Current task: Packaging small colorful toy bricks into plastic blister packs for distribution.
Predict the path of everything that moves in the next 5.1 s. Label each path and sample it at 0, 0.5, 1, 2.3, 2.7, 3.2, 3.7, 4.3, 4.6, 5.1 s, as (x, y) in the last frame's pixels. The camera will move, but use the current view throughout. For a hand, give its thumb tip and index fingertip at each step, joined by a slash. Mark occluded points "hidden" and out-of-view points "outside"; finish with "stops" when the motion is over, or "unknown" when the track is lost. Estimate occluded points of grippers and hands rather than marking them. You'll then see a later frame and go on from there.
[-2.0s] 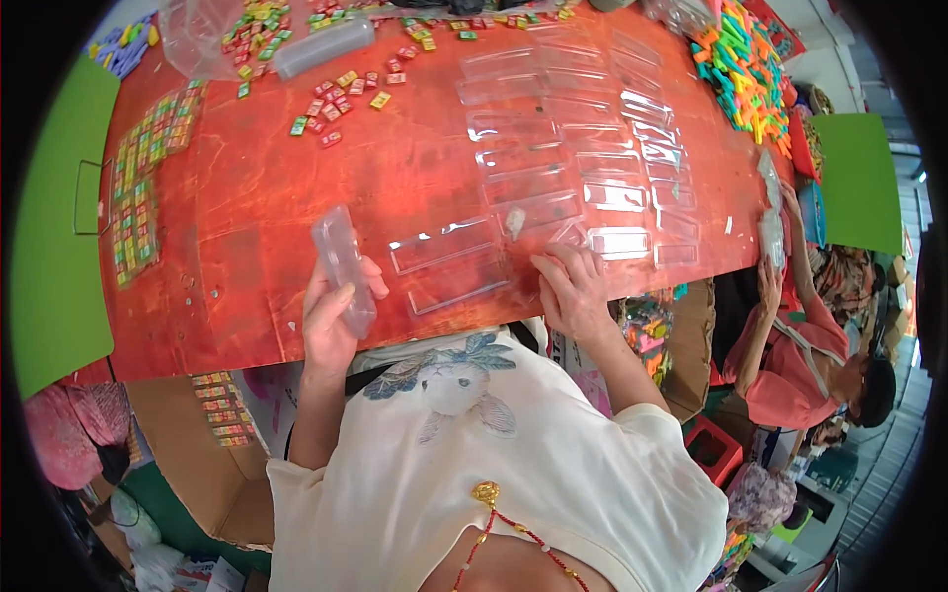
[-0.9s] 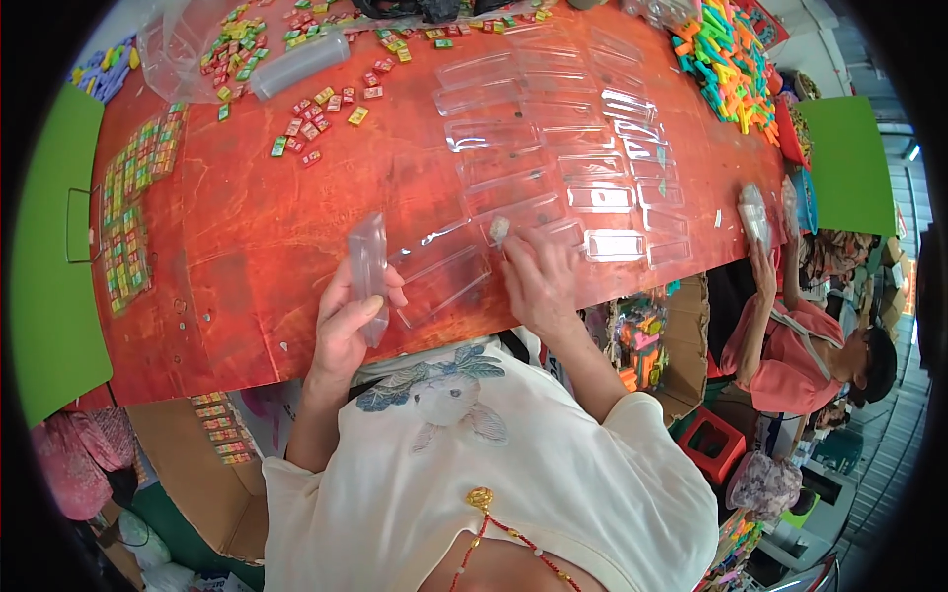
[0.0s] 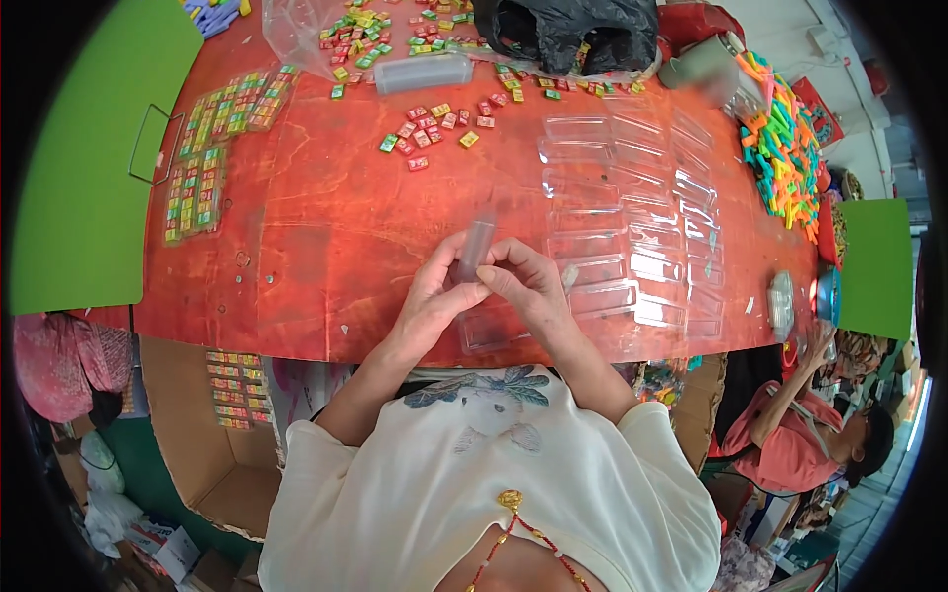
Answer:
thin stack of clear blister trays: (472, 258) (412, 250) (435, 261) (452, 257) (451, 254) (453, 250) (452, 249) (457, 252) stops
clear blister tray: hidden (527, 247) (491, 269) hidden hidden hidden hidden hidden hidden hidden
left hand: (483, 282)/(479, 236) (417, 245)/(428, 233) (441, 269)/(443, 228) (450, 266)/(463, 227) (452, 257)/(460, 220) (459, 268)/(451, 218) (465, 261)/(441, 203) (468, 267)/(458, 209) (463, 274)/(457, 214) (474, 269)/(462, 208)
right hand: (485, 269)/(482, 264) (551, 210)/(543, 215) (469, 266)/(476, 252) (466, 254)/(459, 257) (462, 254)/(461, 259) (477, 250)/(476, 251) (458, 255)/(459, 250) (466, 248)/(462, 247) stops

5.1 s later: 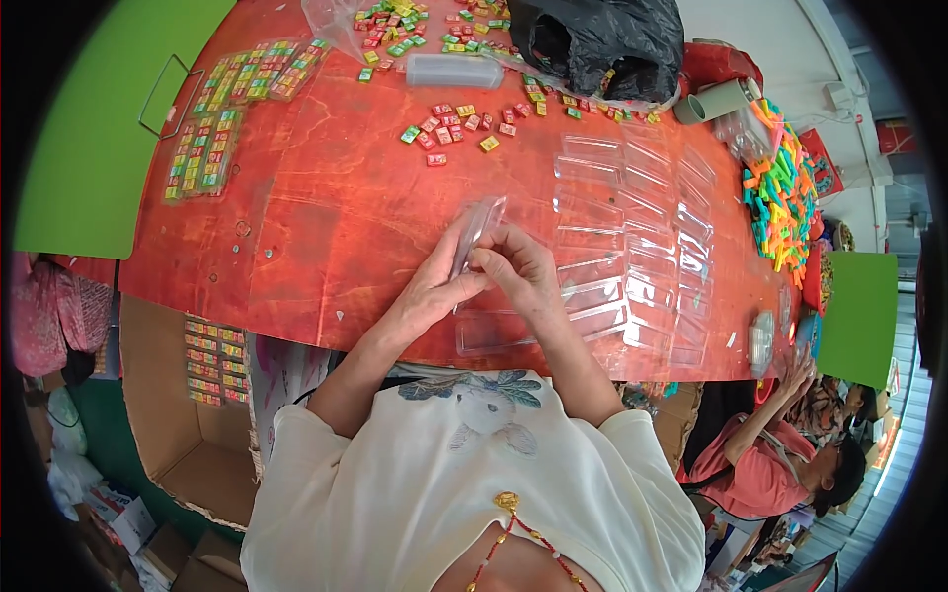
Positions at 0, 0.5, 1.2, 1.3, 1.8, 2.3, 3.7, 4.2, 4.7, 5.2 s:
thin stack of clear blister trays: (471, 249) (477, 254) (426, 237) (421, 234) (420, 237) (448, 243) (457, 239) (441, 234) (424, 226) (423, 224)
clear blister tray: hidden hidden (543, 200) (525, 201) (496, 200) (501, 213) stops
clear blister tray: hidden hidden hidden hidden hidden hidden hidden (524, 151) (507, 123) (480, 111)
left hand: (484, 271)/(478, 210) (484, 271)/(484, 216) (423, 232)/(432, 206) (420, 231)/(422, 199) (428, 241)/(417, 197) (465, 259)/(443, 200) (461, 248)/(462, 206) (439, 236)/(449, 212) (422, 232)/(430, 205) (420, 229)/(428, 203)
right hand: (480, 255)/(477, 250) (490, 255)/(484, 255) (571, 194)/(566, 196) (539, 194)/(539, 193) (501, 219)/(502, 213) (460, 253)/(462, 243) (472, 231)/(469, 237) (540, 166)/(535, 157) (513, 130)/(509, 124) (482, 126)/(479, 116)

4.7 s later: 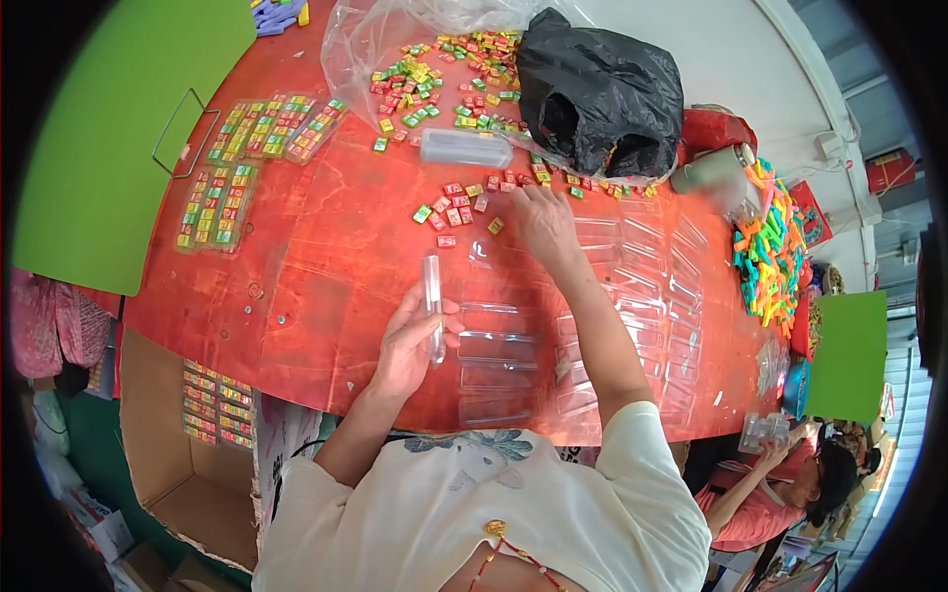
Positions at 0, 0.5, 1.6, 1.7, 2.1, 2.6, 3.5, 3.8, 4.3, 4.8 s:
thin stack of clear blister trays: (434, 306) (433, 304) (442, 310) (445, 312) (431, 329) (340, 339) (391, 360) (378, 342) (356, 343) (393, 352)
clear blister tray: (515, 204) (490, 191) (508, 220) (509, 223) (510, 230) stops
clear blister tray: hidden hidden hidden hidden hidden (422, 328) (412, 413) stops
clear blister tray: hidden hidden hidden hidden hidden hidden hidden (405, 343) (408, 369) (410, 374)
left hand: (433, 313)/(440, 285) (431, 310)/(437, 282) (446, 316)/(448, 281) (450, 318)/(450, 283) (442, 342)/(437, 294) (339, 349)/(341, 320) (399, 377)/(395, 322) (376, 358)/(384, 319) (363, 356)/(355, 310) (398, 367)/(397, 315)
right hand: (520, 210)/(516, 203) (490, 204)/(488, 194) (517, 239)/(515, 231) (513, 239)/(516, 229) (438, 334)/(435, 331) (437, 314)/(439, 312) (398, 365)/(396, 367) (415, 342)/(409, 348) (404, 353)/(415, 344) (401, 352)/(396, 354)

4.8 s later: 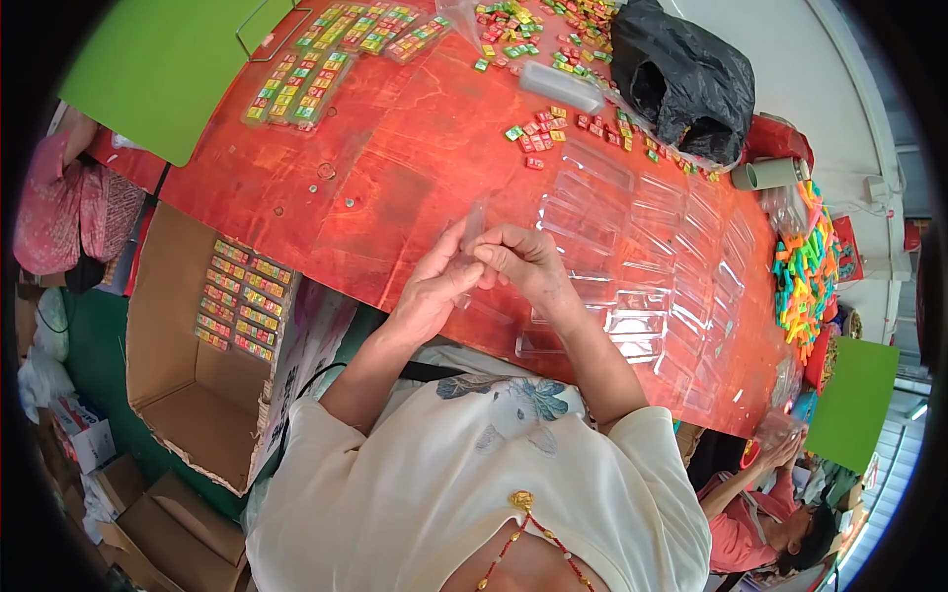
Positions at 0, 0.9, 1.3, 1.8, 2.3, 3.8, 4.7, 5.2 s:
thin stack of clear blister trays: (470, 252) (453, 236) hidden hidden hidden hidden hidden hidden
thick stack of clear blister trays: (561, 87) (561, 87) (561, 87) (561, 87) (561, 87) (541, 62) (518, 165) (485, 168)
clear blister tray: hidden hidden (499, 233) (471, 230) (482, 262) stops
clear blister tray: hidden hidden (532, 166) (491, 206) (490, 234) stops
left hand: (474, 266)/(477, 218) (461, 257)/(453, 199) (485, 262)/(475, 198) (493, 280)/(483, 231) (510, 197)/(523, 149) (558, 82)/(549, 61) (529, 197)/(520, 144) (492, 184)/(498, 154)
right hand: (480, 251)/(471, 254) (472, 240)/(473, 231) (543, 182)/(544, 179) (499, 219)/(504, 215) (546, 160)/(545, 151) (525, 120)/(555, 69) (536, 174)/(528, 175) (527, 166)/(521, 168)

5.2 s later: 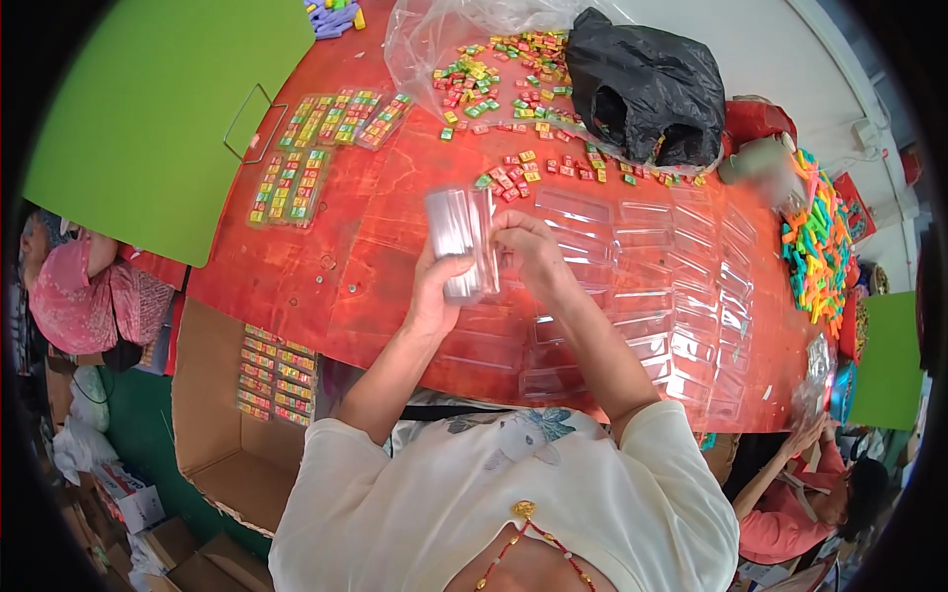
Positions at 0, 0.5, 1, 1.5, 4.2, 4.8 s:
thick stack of clear blister trays: (456, 244) (404, 244) (443, 256) (516, 266) (491, 254) (447, 279)
clear blister tray: (487, 241) (470, 229) hidden hidden hidden (485, 235)
left hand: (465, 257)/(470, 223) (416, 257)/(418, 232) (442, 269)/(439, 231) (529, 295)/(518, 227) (504, 292)/(490, 219) (459, 305)/(447, 242)
right hand: (498, 230)/(492, 234) (479, 234)/(483, 231) (461, 271)/(461, 265) (509, 283)/(515, 279) (496, 269)/(493, 273) (453, 282)/(454, 283)

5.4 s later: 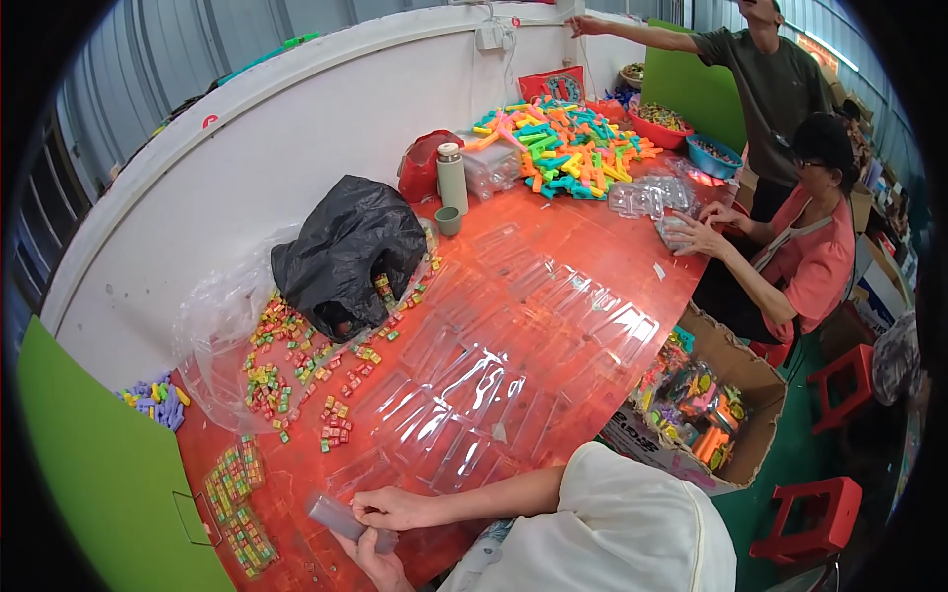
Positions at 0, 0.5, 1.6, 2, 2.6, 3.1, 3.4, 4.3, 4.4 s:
thick stack of clear blister trays: (351, 524) (356, 521) (338, 464) (332, 474) (346, 530) outside outside (356, 590) (357, 589)
clear blister tray: hidden hidden hidden hidden (374, 509) (343, 529) (347, 574) hidden hidden
left hand: (364, 533)/(336, 505) (373, 531)/(347, 502) (370, 478)/(333, 444) (337, 467)/(296, 436) (368, 534)/(328, 512) outside outside (374, 591)/(344, 575) outside/(344, 576)
right hand: (365, 519)/(365, 515) (369, 519)/(371, 516) (371, 468)/(369, 467) (360, 477)/(362, 477) (366, 505)/(373, 509) (352, 528)/(352, 524) (373, 570)/(370, 566) (362, 582)/(366, 584) (362, 580)/(366, 583)

